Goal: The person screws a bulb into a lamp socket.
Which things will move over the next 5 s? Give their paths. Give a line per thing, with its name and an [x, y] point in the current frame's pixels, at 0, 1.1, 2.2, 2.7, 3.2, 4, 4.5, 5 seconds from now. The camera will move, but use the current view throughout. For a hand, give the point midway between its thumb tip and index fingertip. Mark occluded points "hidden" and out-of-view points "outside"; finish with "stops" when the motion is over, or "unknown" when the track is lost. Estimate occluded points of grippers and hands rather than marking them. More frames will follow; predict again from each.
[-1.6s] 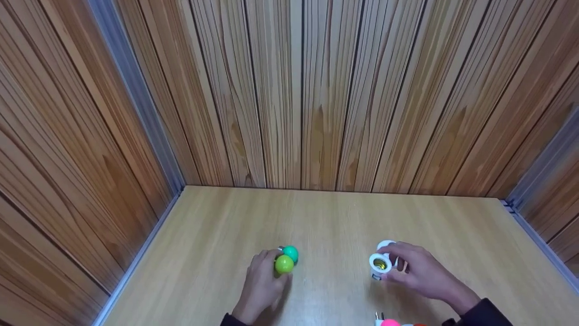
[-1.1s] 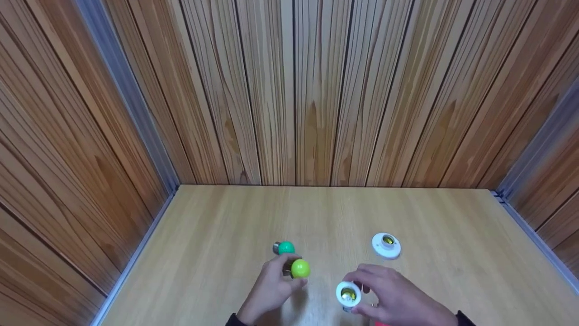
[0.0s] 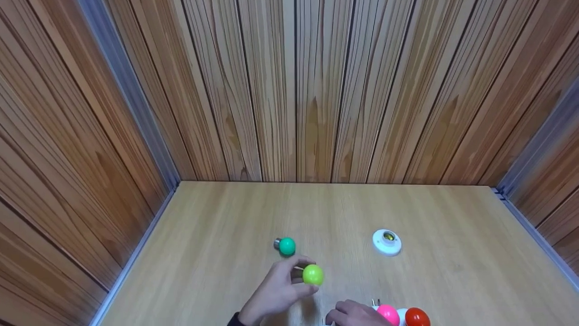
lime green bulb: [313, 275] [329, 310] [342, 321] [339, 319] [336, 318] stops
left hand: [321, 274] [336, 309] outside [339, 325] [343, 323] stops
right hand: outside [329, 310] [338, 323] unknown

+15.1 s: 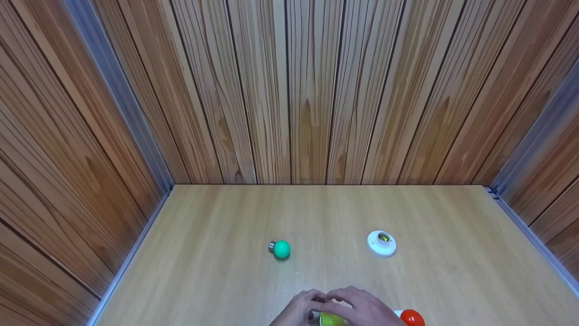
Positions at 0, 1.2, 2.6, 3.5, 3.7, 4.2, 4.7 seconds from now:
lime green bulb: [331, 319] [330, 317] [331, 321] [332, 319] [332, 316] [334, 317] [351, 319]
white plug-in lamp socket: [320, 321] [321, 321] [321, 322] [321, 322] [322, 322] [325, 324] [342, 325]
left hand: [338, 320] [338, 320] [338, 321] [339, 318] [339, 319] [341, 319] [359, 320]
right hand: [324, 322] [328, 320] [325, 322] [327, 315] [343, 295] [394, 259] unknown

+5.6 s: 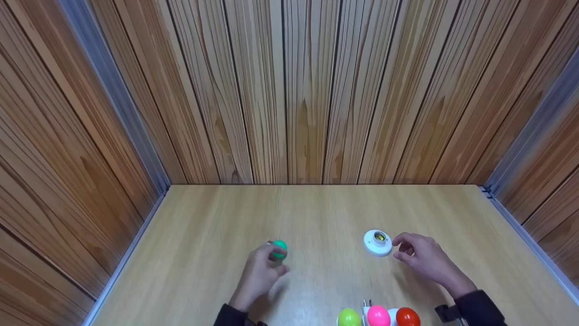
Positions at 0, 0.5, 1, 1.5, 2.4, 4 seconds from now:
teal green bulb: [280, 248] [278, 249] [279, 248] [282, 247] [294, 279] [293, 315]
white round-base lamp socket: [377, 242] [377, 242] [376, 241] [376, 242] [362, 266] hidden
left hand: [294, 261] [281, 244] [286, 250] [289, 249] [302, 276] [303, 309]
right hand: [398, 251] [387, 237] [381, 240] [380, 242] [366, 266] outside

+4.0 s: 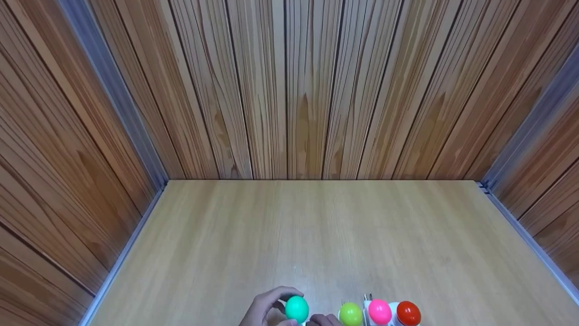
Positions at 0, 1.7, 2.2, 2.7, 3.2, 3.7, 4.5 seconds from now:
teal green bulb: [297, 309] [314, 307] [312, 311] [311, 316] [310, 304] [303, 297] [299, 296]
right hand: outside [310, 319] [310, 324] [307, 321] [309, 306] [305, 301] [301, 300]

